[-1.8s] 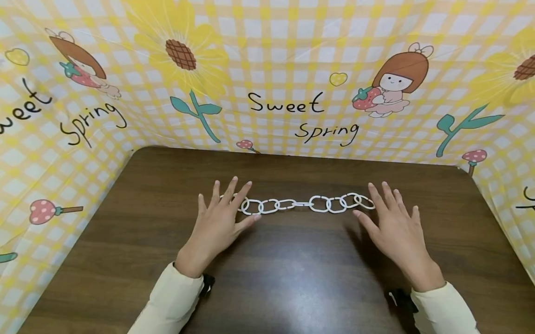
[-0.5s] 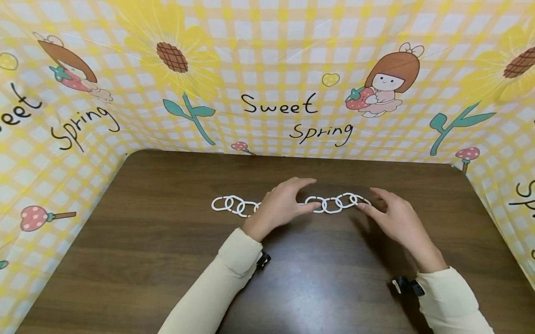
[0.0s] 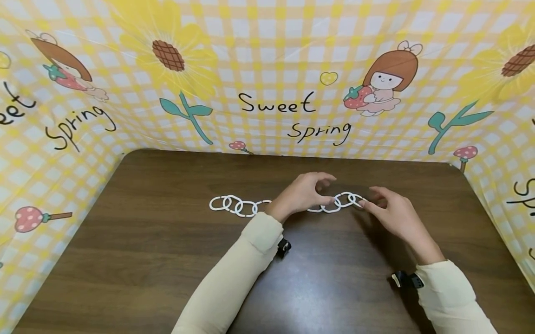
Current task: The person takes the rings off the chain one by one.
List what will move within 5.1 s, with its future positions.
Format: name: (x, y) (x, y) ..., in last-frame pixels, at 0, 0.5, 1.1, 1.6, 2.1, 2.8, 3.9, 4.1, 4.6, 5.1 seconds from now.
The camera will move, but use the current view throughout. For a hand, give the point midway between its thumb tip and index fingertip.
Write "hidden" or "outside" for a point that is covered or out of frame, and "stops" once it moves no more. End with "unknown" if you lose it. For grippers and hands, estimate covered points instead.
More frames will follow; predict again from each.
white plastic ring chain: (266, 205) (266, 205) (266, 205) (266, 205) (283, 202) stops
left hand: (325, 189) (331, 188) stops

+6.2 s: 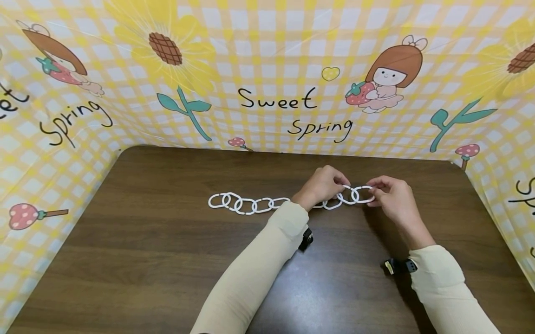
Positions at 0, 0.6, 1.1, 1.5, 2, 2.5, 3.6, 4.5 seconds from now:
white plastic ring: (363, 195) (364, 195) (363, 195) (362, 196) (362, 197) (363, 197) (364, 199) (374, 192)
right hand: (357, 187) (357, 187) (357, 186) (356, 187) (356, 188) (356, 188) (358, 190) (369, 183)

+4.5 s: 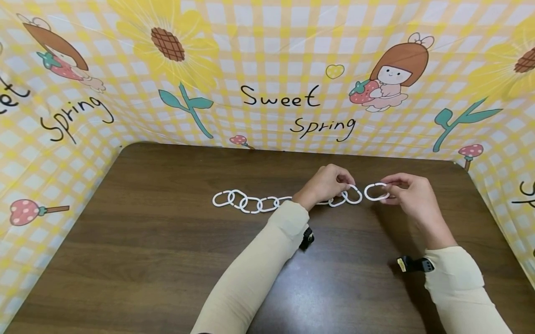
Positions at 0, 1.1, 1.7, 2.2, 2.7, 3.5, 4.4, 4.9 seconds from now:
white plastic ring: (376, 191) (392, 176) stops
right hand: (371, 182) (387, 172) (390, 171) (392, 172) (391, 173) (394, 173) (373, 175) (358, 185)

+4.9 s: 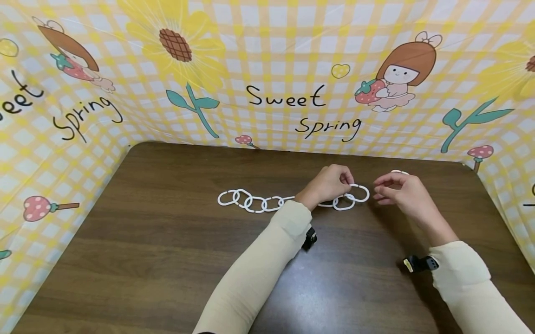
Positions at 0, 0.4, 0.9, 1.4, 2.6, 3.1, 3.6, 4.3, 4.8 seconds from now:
white plastic ring chain: (288, 199) (288, 199) (288, 199) (287, 199) (275, 200) stops
left hand: (340, 186) (340, 186) (340, 186) (341, 186) (330, 195) (332, 198) (333, 196) stops

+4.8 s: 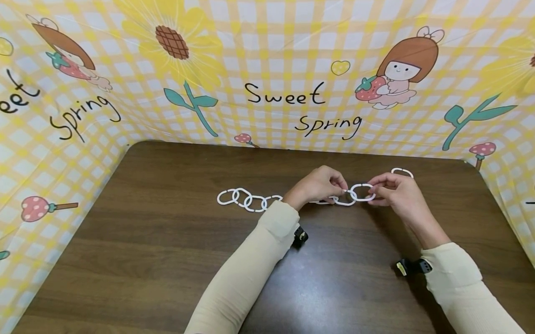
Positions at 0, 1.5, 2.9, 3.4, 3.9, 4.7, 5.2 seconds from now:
white plastic ring: (363, 192) (363, 196) (360, 198) (362, 199) (372, 195) (397, 190) (409, 189)
right hand: (359, 186) (357, 186) (352, 187) (354, 187) (364, 185) (394, 183) (406, 184)

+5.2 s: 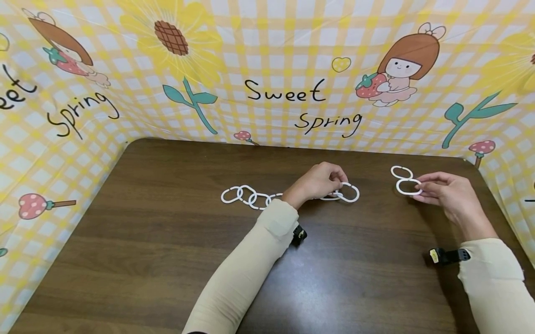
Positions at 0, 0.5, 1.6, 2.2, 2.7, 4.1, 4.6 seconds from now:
right hand: (406, 182) (412, 181) (414, 182) (415, 183) (406, 179) (347, 186) (344, 186)

